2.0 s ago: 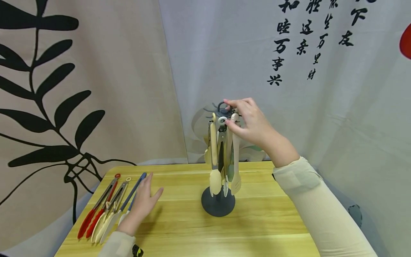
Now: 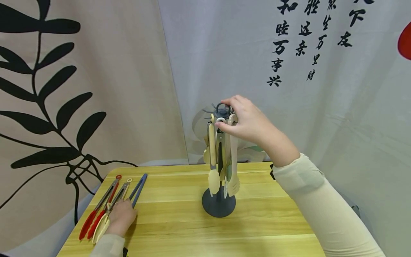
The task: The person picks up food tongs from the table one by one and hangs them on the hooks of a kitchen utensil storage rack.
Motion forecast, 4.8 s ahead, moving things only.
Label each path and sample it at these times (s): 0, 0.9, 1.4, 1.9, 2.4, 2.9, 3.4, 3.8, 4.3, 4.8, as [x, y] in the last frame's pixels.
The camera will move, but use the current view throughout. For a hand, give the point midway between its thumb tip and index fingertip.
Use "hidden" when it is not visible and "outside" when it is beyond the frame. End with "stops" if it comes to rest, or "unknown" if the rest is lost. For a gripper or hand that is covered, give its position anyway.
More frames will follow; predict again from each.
blue tongs with white tips: [134, 196] [134, 196] [137, 198] [137, 199] [136, 198] [139, 194] [142, 188] [145, 184] [151, 178] [157, 172]
left hand: [128, 205] [127, 207] [131, 205] [131, 202] [131, 201] [135, 195] [139, 188] [142, 183] [149, 177] [155, 172]

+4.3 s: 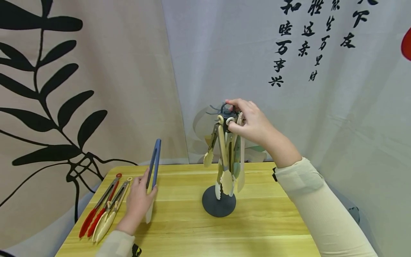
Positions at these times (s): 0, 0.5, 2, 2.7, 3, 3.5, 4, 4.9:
blue tongs with white tips: [152, 177] [158, 171] [180, 153] [186, 148] [188, 147] [189, 147] [191, 147] [194, 148]
left hand: [150, 176] [156, 171] [177, 156] [184, 152] [186, 152] [186, 152] [188, 152] [191, 153]

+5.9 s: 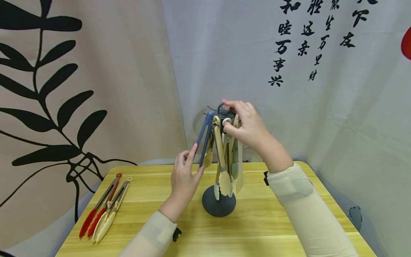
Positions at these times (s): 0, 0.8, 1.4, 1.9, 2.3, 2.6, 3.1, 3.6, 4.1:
left hand: [198, 156] [198, 154] [196, 155] [192, 157] [184, 160] [177, 164] [163, 170] [145, 180] [134, 186]

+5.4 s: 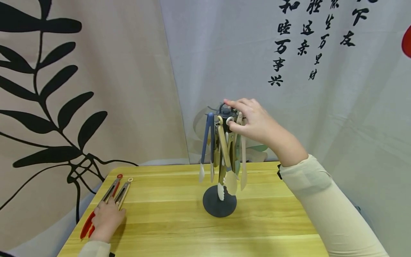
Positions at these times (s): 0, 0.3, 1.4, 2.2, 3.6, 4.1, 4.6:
cream and steel tongs: [118, 202] [118, 202] [118, 201] [123, 203] [131, 188] [135, 185] [144, 178]
left hand: [114, 204] [114, 206] [110, 205] [117, 204] [127, 187] [133, 183] [142, 177]

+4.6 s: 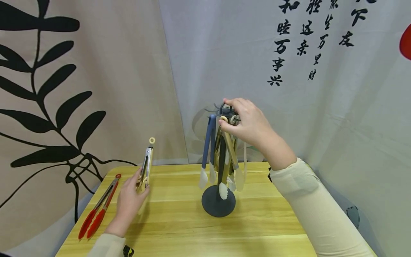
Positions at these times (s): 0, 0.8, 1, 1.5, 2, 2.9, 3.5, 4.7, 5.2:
cream and steel tongs: [144, 178] [156, 171] [160, 168] [167, 166] [176, 161] [189, 153] [192, 151] [199, 151] [205, 151]
left hand: [141, 176] [154, 171] [157, 169] [165, 166] [173, 163] [185, 156] [189, 154] [194, 154] [198, 155]
right hand: [217, 111] [218, 112] [219, 112] [221, 112] [221, 112] [222, 111] [224, 112] stops

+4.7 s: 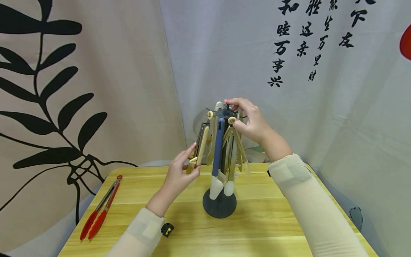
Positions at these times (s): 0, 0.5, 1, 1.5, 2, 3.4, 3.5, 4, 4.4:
cream and steel tongs: [199, 151] [206, 152] [209, 152] [211, 153] stops
left hand: [194, 155] [199, 155] [203, 155] [206, 156] [205, 158] [154, 174] [148, 175] [131, 182] [119, 193]

